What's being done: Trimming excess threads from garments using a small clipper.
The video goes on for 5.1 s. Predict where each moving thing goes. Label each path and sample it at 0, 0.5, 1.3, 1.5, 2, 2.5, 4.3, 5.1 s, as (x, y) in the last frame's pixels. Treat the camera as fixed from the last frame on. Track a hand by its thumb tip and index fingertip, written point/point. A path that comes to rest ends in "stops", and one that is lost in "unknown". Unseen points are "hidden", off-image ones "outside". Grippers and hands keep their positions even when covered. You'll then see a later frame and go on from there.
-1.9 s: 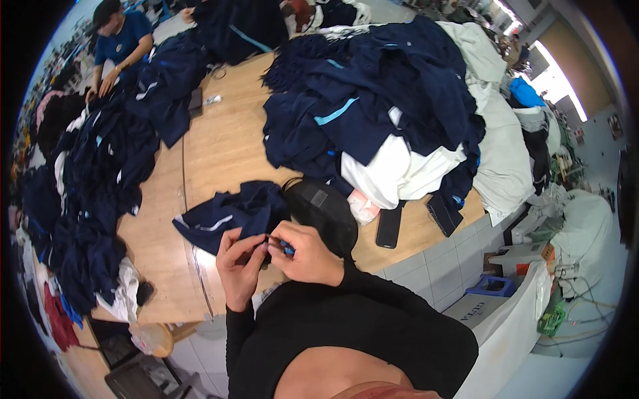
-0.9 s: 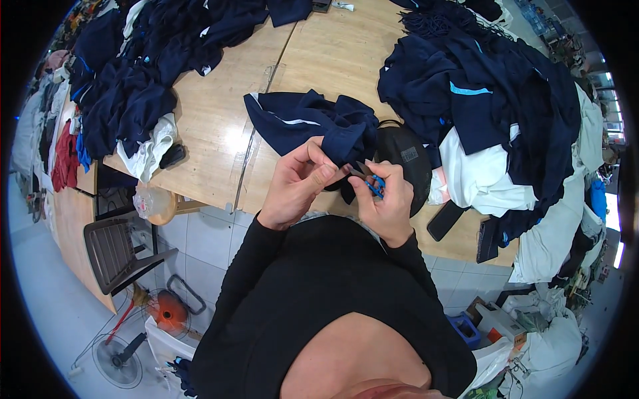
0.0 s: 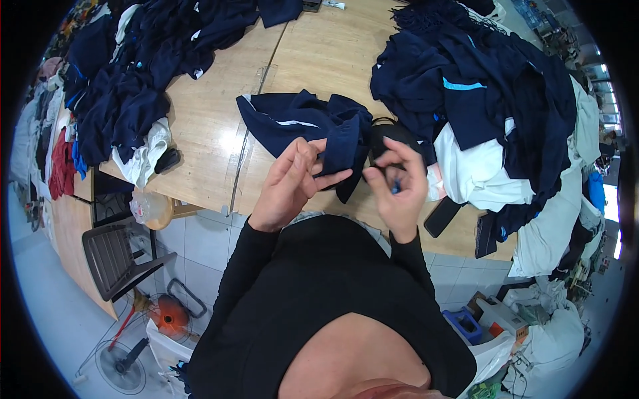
small blue thread clipper: (394, 185) (390, 177) (385, 180) (376, 177) (375, 185) (372, 189) (404, 184) (375, 190)
left hand: (309, 157)/(313, 155) (347, 190)/(351, 156) (335, 167)/(338, 152) (338, 178)/(329, 153) (339, 193)/(323, 155) (337, 198)/(327, 158) (338, 193)/(328, 159) (337, 189)/(328, 156)
right hand: (366, 171)/(387, 141) (370, 163)/(370, 166) (360, 164)/(365, 149) (359, 166)/(359, 149) (357, 189)/(369, 175) (353, 192)/(367, 183) (379, 180)/(383, 177) (355, 193)/(371, 187)

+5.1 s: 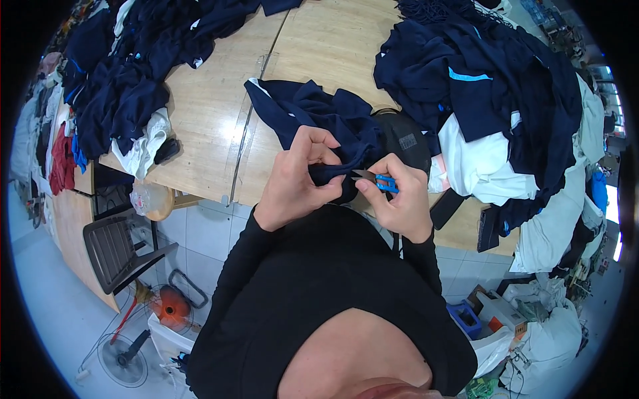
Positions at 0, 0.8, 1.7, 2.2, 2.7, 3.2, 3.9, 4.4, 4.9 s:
navy shorts with white stripe: (321, 118) (320, 117) (321, 112) (320, 114) (324, 112) (329, 113) (337, 112) (320, 120) (334, 119)
small blue thread clipper: (378, 181) (393, 174) (405, 171) (381, 156) (388, 161) (362, 159) (399, 178) (377, 163) (423, 175)
left hand: (339, 178)/(329, 145) (342, 184)/(337, 149) (324, 155)/(340, 144) (324, 155)/(337, 139) (321, 156)/(329, 144) (330, 159)/(336, 149) (354, 175)/(362, 141) (303, 145)/(303, 129) (293, 140)/(288, 125)
right hand: (358, 183)/(374, 178) (364, 174)/(376, 172) (383, 159)/(383, 169) (359, 150)/(356, 160) (365, 156)/(363, 142) (355, 164)/(355, 132) (379, 166)/(398, 159) (376, 164)/(374, 141) (419, 164)/(428, 153)

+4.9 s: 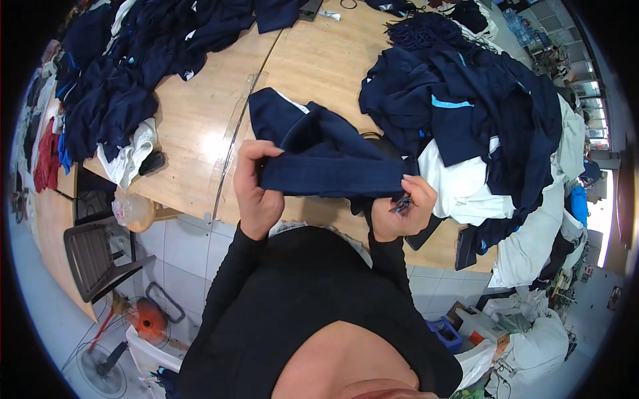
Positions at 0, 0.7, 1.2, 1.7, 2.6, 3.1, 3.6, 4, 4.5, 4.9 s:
small blue thread clipper: (402, 202) (403, 187) (407, 208) (370, 212) (396, 202) (372, 200) (384, 197) (357, 195) (368, 191) (380, 202)
left hand: (279, 166)/(276, 152) (339, 201)/(338, 197) (320, 184)/(317, 163) (313, 196)/(321, 142) (306, 208)/(322, 135) (331, 198)/(343, 171) (333, 184)/(332, 178) (328, 184)/(325, 182) (329, 189)/(325, 187) (315, 169)/(325, 153)
right hand: (398, 191)/(407, 182) (377, 183)/(387, 164) (388, 188)/(392, 191) (338, 198)/(353, 175) (374, 182)/(379, 170) (358, 187)/(359, 181) (365, 185)/(375, 171) (347, 194)/(364, 185) (350, 189)/(368, 180) (352, 192)/(364, 169)

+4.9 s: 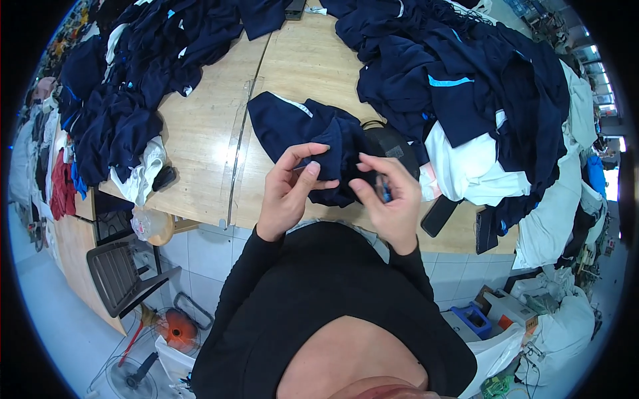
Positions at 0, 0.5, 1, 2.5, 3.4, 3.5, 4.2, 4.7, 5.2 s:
navy shorts with white stripe: (313, 135) (314, 136) (316, 141) (314, 143) (315, 144) (313, 144) (305, 147) (308, 152) (312, 155)
small blue thread clipper: (383, 190) (376, 191) (384, 185) (371, 195) (383, 195) (370, 191) (355, 178) (403, 164) (392, 188)
left hand: (314, 164)/(323, 147) (341, 197)/(335, 148) (343, 191)/(339, 183) (328, 199)/(328, 191) (334, 196)/(333, 187) (337, 201)/(336, 190) (291, 173)/(279, 156) (286, 173)/(282, 166) (265, 185)/(270, 182)
right hand: (354, 182)/(363, 157) (355, 184)/(359, 180) (366, 172)/(371, 170) (350, 198)/(363, 189) (346, 193)/(362, 162) (347, 184)/(353, 175) (343, 176)/(349, 160) (381, 161)/(376, 158) (374, 182)/(382, 175)

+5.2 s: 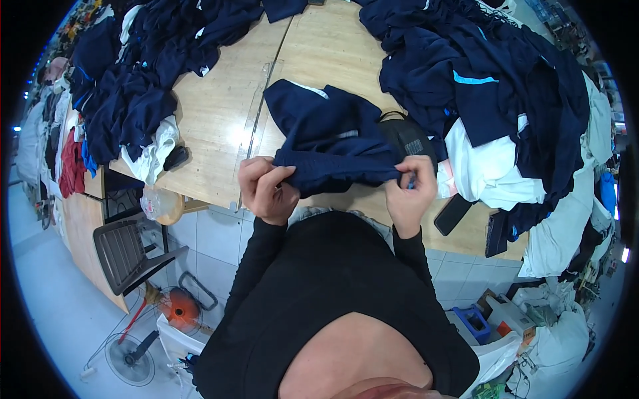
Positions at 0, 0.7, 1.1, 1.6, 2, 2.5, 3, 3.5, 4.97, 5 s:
navy shorts with white stripe: (332, 142) (361, 153) (359, 151) (353, 164) (352, 158) (349, 135) (349, 142) (342, 161) (345, 147) (345, 148)
small blue thread clipper: (410, 182) (437, 213) (430, 214) (437, 213) (437, 199) (412, 172) (399, 180) (411, 182) (401, 178) (401, 179)
left hand: (281, 169)/(286, 166) (302, 164)/(278, 187) (304, 162)/(283, 190) (309, 182)/(287, 205) (300, 172)/(282, 195) (362, 184)/(354, 172) (339, 158)/(332, 177) (283, 130)/(295, 148) (346, 180)/(349, 163) (344, 179)/(346, 162)
right hand: (392, 174)/(401, 167) (420, 179)/(440, 196) (418, 180)/(431, 199) (416, 182)/(438, 195) (415, 175)/(429, 187) (384, 172)/(390, 158) (370, 170)/(378, 171) (394, 168)/(384, 168) (377, 164)/(382, 163) (379, 163)/(384, 164)

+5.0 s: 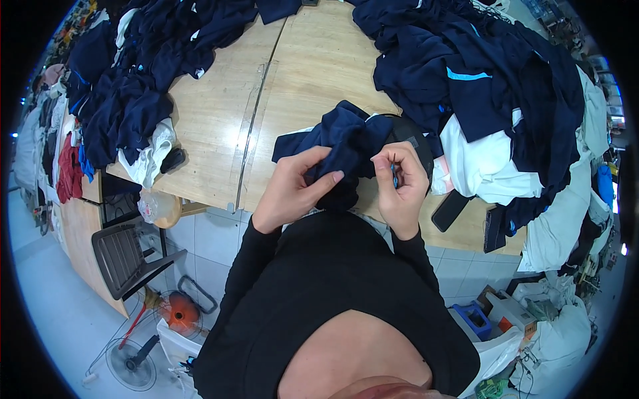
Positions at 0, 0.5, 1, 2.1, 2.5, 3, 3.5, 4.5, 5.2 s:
small blue thread clipper: (395, 175) (390, 181) (376, 185) (396, 177) (366, 179) (400, 170) (389, 179) (381, 188) (372, 177)
left hand: (339, 177)/(341, 159) (340, 172)/(345, 158) (347, 181)/(337, 168) (333, 162)/(331, 162) (336, 164)/(332, 164) (330, 159)/(330, 158) (345, 178)/(333, 156) (347, 174)/(347, 163) (328, 154)/(327, 156)
right hand: (374, 160)/(378, 160) (369, 166)/(373, 158) (354, 177)/(353, 165) (376, 175)/(390, 159) (353, 178)/(372, 168) (375, 160)/(394, 145) (369, 162)/(375, 166) (358, 179)/(363, 178) (354, 177)/(372, 167)

